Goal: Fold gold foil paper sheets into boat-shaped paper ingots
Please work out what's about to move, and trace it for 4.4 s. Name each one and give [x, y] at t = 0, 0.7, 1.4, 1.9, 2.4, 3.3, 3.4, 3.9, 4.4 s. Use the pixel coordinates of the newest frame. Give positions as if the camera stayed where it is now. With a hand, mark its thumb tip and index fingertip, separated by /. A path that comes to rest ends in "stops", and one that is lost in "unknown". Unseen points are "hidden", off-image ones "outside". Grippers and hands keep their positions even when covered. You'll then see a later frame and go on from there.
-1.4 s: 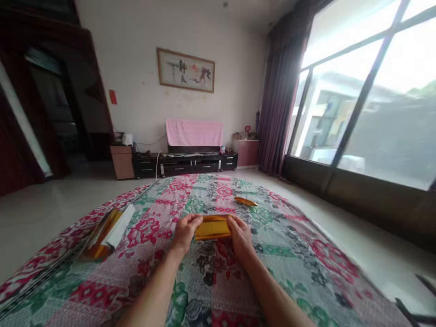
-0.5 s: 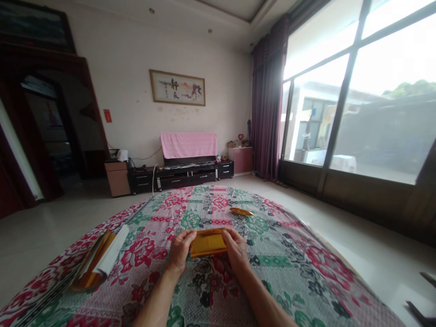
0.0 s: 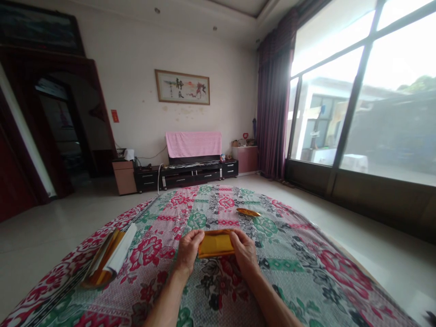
left hand: [203, 233]/[204, 235] [201, 228]/[202, 229] [202, 229]/[202, 229] [201, 229]/[201, 229] [201, 229]/[202, 229] [203, 236]/[205, 238] [202, 238]/[205, 242] [202, 238]/[203, 244] [200, 236]/[204, 239]
right hand: [231, 233]/[226, 233] [228, 233]/[226, 232] [228, 232]/[225, 231] [230, 231]/[227, 232] [230, 231]/[227, 231] [234, 236]/[230, 236] [234, 237]/[229, 238] stops

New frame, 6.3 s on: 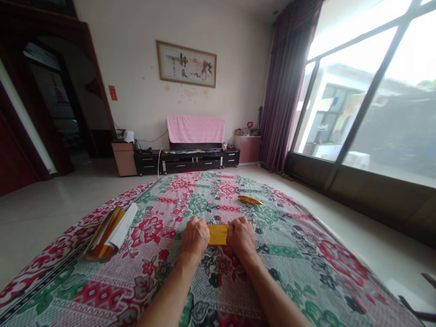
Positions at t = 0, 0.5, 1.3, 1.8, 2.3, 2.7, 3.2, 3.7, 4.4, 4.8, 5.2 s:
left hand: [204, 224]/[204, 230] [204, 225]/[204, 219] [204, 223]/[204, 229] [204, 223]/[204, 228] [201, 227]/[200, 223] [201, 227]/[200, 222] [203, 226]/[204, 227] [210, 230]/[204, 230] [218, 237]/[204, 230] [211, 239]/[203, 231] [206, 241]/[204, 232]
right hand: [233, 225]/[231, 229] [234, 226]/[232, 220] [232, 224]/[230, 229] [224, 228]/[229, 229] stops

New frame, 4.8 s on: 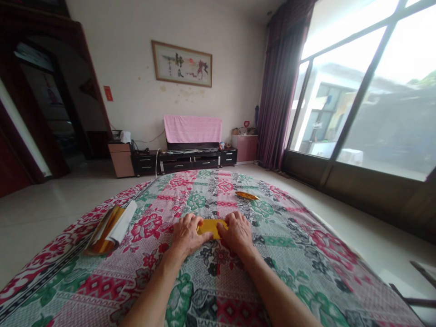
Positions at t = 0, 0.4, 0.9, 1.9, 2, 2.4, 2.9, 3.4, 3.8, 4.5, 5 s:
gold foil paper sheet: [212, 227] [211, 228] [210, 228] [214, 227] [215, 228] [215, 227] [218, 226] [219, 227] stops
left hand: [209, 233]/[202, 225] [205, 235]/[203, 226] [198, 234]/[201, 224] [209, 230]/[211, 229] [211, 232]/[211, 229] stops
right hand: [221, 223]/[227, 222] [221, 223]/[227, 222] [221, 224]/[226, 222] [221, 223]/[226, 223] [221, 223]/[227, 223] [223, 223]/[227, 223] [218, 234]/[227, 224] [221, 235]/[227, 223] [231, 237]/[227, 224] stops

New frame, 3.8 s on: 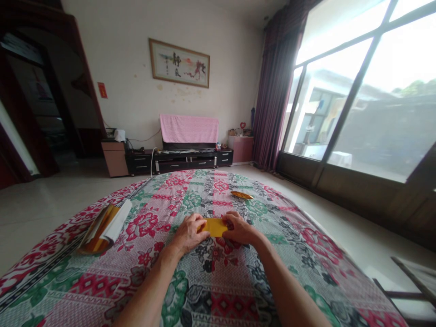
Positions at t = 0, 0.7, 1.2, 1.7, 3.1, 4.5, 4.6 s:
gold foil paper sheet: [215, 226] [217, 226] [217, 226] [216, 226] [212, 225] [209, 215] [209, 215]
left hand: [207, 232]/[208, 226] [208, 232]/[208, 226] [208, 233]/[208, 226] [208, 232]/[208, 226] [207, 232]/[208, 218] [198, 216]/[194, 204] [199, 216]/[195, 204]
right hand: [225, 235]/[223, 223] [230, 235]/[222, 216] [229, 235]/[222, 214] [228, 230]/[225, 210] [223, 224]/[222, 208] [220, 217]/[217, 210] [220, 217]/[217, 211]

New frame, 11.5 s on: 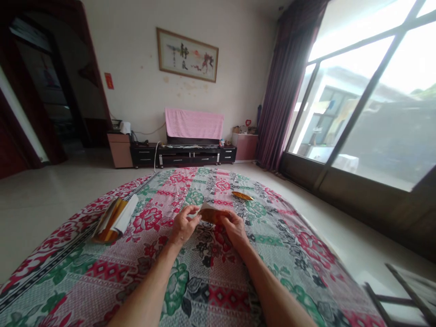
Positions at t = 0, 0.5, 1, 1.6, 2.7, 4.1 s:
left hand: [200, 216]/[200, 209] [200, 216]/[200, 209] [200, 217]/[202, 216] [198, 214]/[198, 213] [200, 216]/[200, 215] [211, 229]/[214, 231]

